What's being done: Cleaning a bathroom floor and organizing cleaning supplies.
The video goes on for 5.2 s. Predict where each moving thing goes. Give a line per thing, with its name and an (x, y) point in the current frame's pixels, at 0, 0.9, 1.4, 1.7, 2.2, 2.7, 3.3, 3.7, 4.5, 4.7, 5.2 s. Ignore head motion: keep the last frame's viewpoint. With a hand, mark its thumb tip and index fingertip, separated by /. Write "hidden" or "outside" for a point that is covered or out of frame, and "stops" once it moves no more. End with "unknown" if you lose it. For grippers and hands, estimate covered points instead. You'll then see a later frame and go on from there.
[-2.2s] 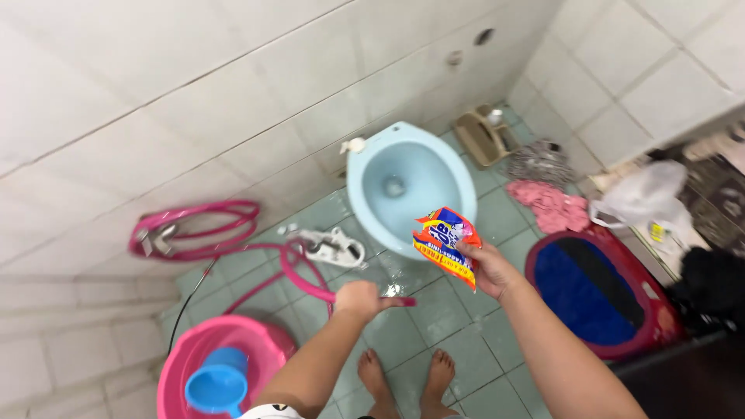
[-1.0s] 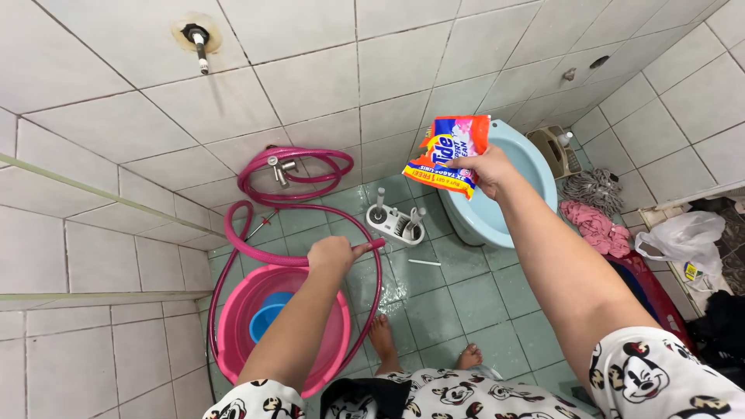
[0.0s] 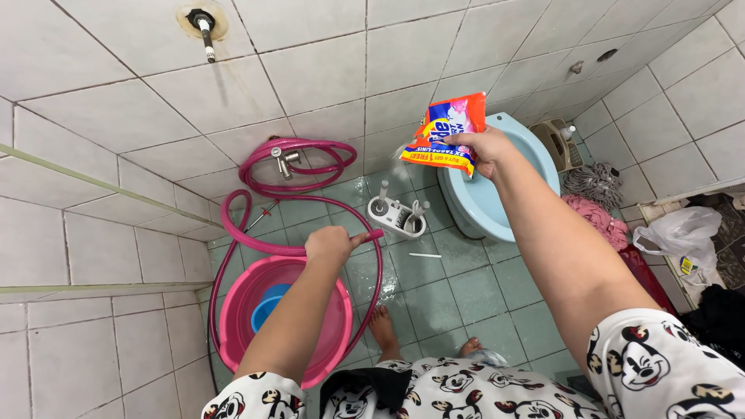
orange Tide detergent packet: (446, 135) (495, 159) (502, 165) (466, 140) (456, 130) (495, 154) (505, 152) (473, 136) (535, 213) (540, 219) (555, 244)
pink water hose: (274, 249) (288, 239) (280, 241) (257, 255) (258, 251) (270, 242) (278, 230) (270, 229) (286, 227) (290, 228) (313, 225)
left hand: (368, 237)/(339, 251) (384, 234)/(351, 243) (375, 232)/(343, 244) (351, 232)/(326, 247) (353, 226)/(326, 241) (364, 224)/(336, 237) (370, 201)/(344, 211) (359, 192)/(335, 205) (382, 205)/(356, 213) (386, 207)/(360, 215) (413, 229)/(385, 228)
right hand: (447, 138)/(451, 127) (502, 166)/(502, 155) (507, 173)/(507, 160) (470, 150)/(472, 136) (464, 134)/(467, 123) (504, 160)/(502, 148) (516, 158)/(519, 145) (480, 143)/(485, 130) (540, 215)/(542, 203) (544, 221)/(548, 209) (580, 246)/(570, 235)

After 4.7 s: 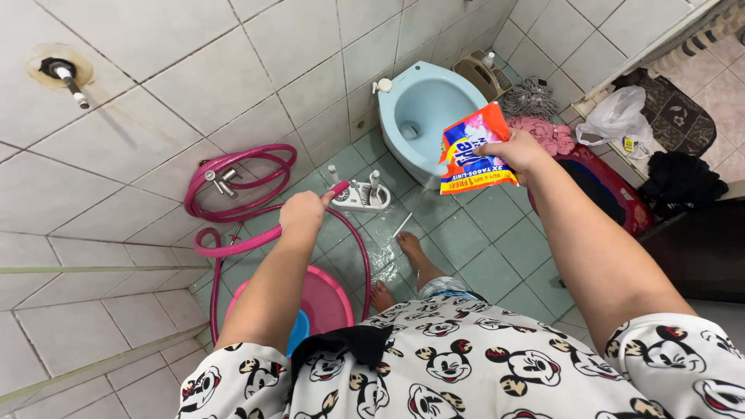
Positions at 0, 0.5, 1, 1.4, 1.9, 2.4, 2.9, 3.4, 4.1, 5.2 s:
orange Tide detergent packet: (476, 151) (496, 168) (522, 176) (583, 180) (557, 193) (559, 186) stops
pink water hose: (249, 244) (271, 234) (330, 216) (395, 167) (448, 197) (419, 215) (351, 271) (338, 284) (316, 280) (291, 294)
small white cleaning brush: (402, 225) (402, 225) (402, 225) (402, 225) (402, 225) (402, 225) (402, 225) (404, 228) (377, 205) (366, 193)
left hand: (333, 192)/(314, 208) (366, 202)/(341, 211) (441, 198)/(410, 214) (497, 178)/(471, 194) (516, 188)/(510, 199) (479, 203)/(474, 213) (411, 229)/(410, 243) (392, 237)/(390, 250) (372, 210)/(376, 228) (347, 221)/(352, 239)
right hand: (476, 151)/(476, 139) (513, 163)/(504, 156) (551, 174)/(545, 166) (602, 179)/(600, 177) (572, 194)/(566, 189) (531, 216)/(526, 217) (419, 231)/(417, 233) (403, 226)/(408, 225) (368, 197)/(362, 199) (361, 198)/(359, 197)

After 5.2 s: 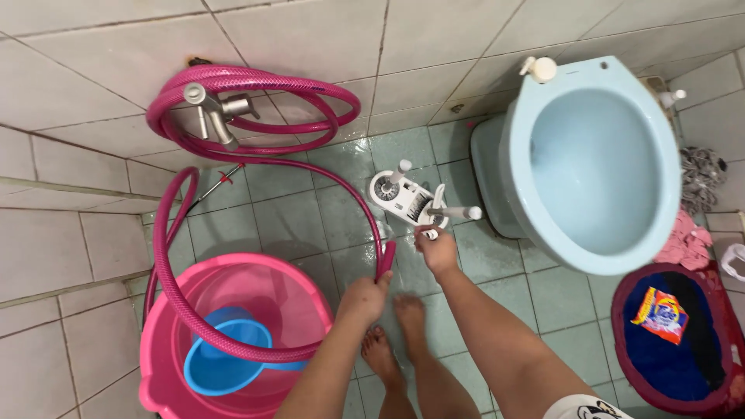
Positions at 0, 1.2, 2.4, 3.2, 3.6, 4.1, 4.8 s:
pink water hose: (256, 353) (270, 312) (263, 310) (263, 313) (261, 312) (249, 298) (239, 302)
left hand: (388, 271)/(381, 297) (386, 276)/(371, 292) (380, 315)/(355, 325) (379, 319)/(355, 329) (375, 316)/(351, 327) (362, 307)/(336, 319) (355, 304)/(329, 316)
right hand: (417, 234)/(415, 230) (404, 221)/(396, 235) (414, 238)/(410, 247) (412, 245)/(410, 251) (412, 243)/(410, 248) (399, 228)/(399, 241) (395, 231)/(394, 237)

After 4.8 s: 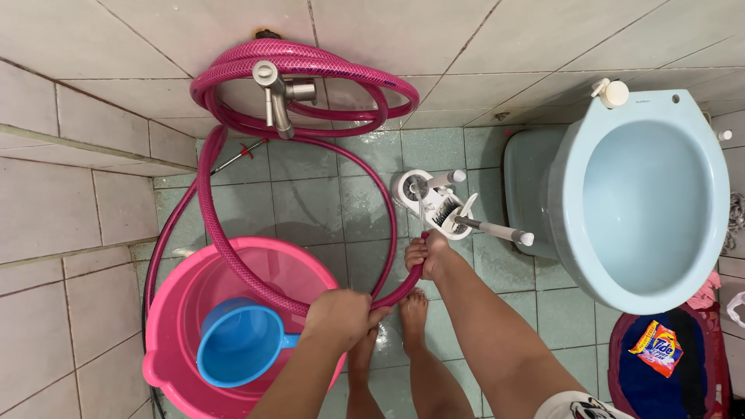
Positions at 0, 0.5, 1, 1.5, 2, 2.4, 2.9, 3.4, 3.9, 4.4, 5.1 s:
pink water hose: (263, 291) (263, 293) (270, 281) (273, 280) (280, 291) (288, 295) (327, 275) (335, 282) (359, 280) (370, 265) (374, 270)
left hand: (389, 312)/(358, 319) (391, 318)/(357, 324) (400, 317)/(361, 322) (407, 319)/(368, 324) (414, 318)/(382, 321) (421, 321)/(405, 321) (449, 334)/(433, 322) (465, 330)/(440, 326) (491, 315)/(472, 326) (496, 307)/(474, 317) (511, 299)/(487, 311)
right hand: (425, 235)/(426, 243) (424, 247)/(425, 253) (431, 252)/(431, 259) (439, 250)/(437, 259) (431, 249)/(434, 259) (431, 270)/(433, 274) (455, 290)/(459, 293) (450, 283)/(456, 289) (474, 287)/(479, 290) (476, 289)/(481, 287) (479, 270)/(485, 273)

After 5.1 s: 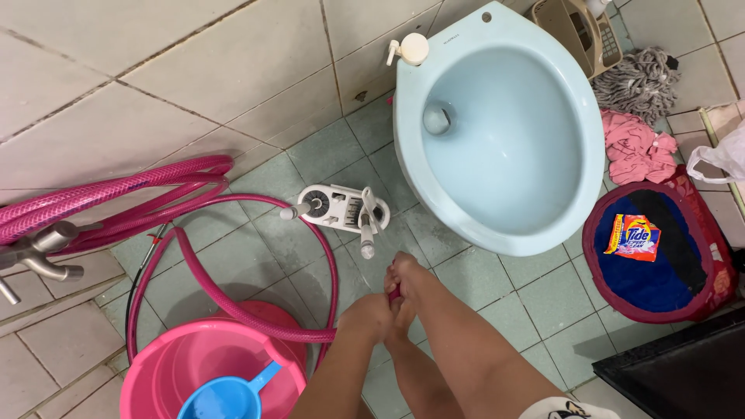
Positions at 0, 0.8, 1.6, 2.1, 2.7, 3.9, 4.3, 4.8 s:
pink water hose: (265, 326) (214, 351) outside outside outside outside outside outside
left hand: (398, 301)/(386, 317) (343, 318)/(334, 328) outside outside unknown
right hand: (395, 262)/(396, 266) (353, 275)/(364, 266) (328, 311)/(314, 333) (339, 367)/(323, 373) outside (200, 312)/(212, 300) (181, 278)/(192, 274) (160, 291)/(183, 284)

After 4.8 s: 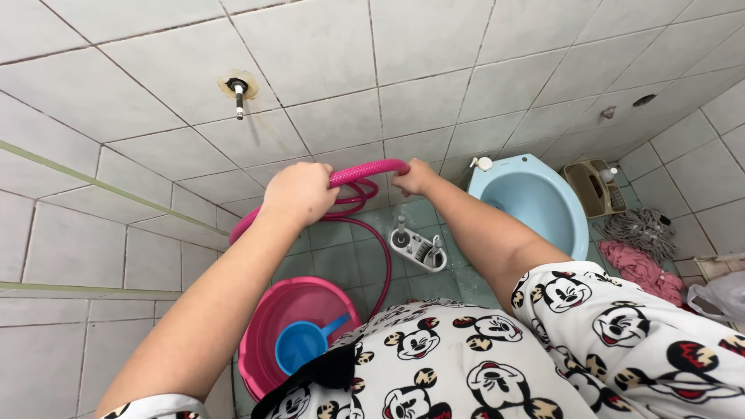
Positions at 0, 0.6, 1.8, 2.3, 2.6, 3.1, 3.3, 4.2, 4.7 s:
pink water hose: (352, 173) (327, 156) (342, 185) (345, 183) (342, 181) (328, 172) (328, 169) (343, 173) (350, 171)
left hand: (336, 189)/(327, 187) (306, 176)/(304, 174) (325, 206)/(317, 202) (330, 203)/(321, 202) (329, 200)/(321, 197) (313, 190)/(309, 187) (313, 186)/(306, 186) (353, 177)/(321, 197) (360, 174)/(327, 196)
right hand: (393, 179)/(394, 184) (384, 171)/(387, 181) (392, 189)/(393, 197) (396, 182)/(396, 191) (392, 179)/(393, 185) (365, 172)/(382, 177) (368, 168)/(390, 177) (371, 189)/(390, 189) (382, 173)/(395, 183)

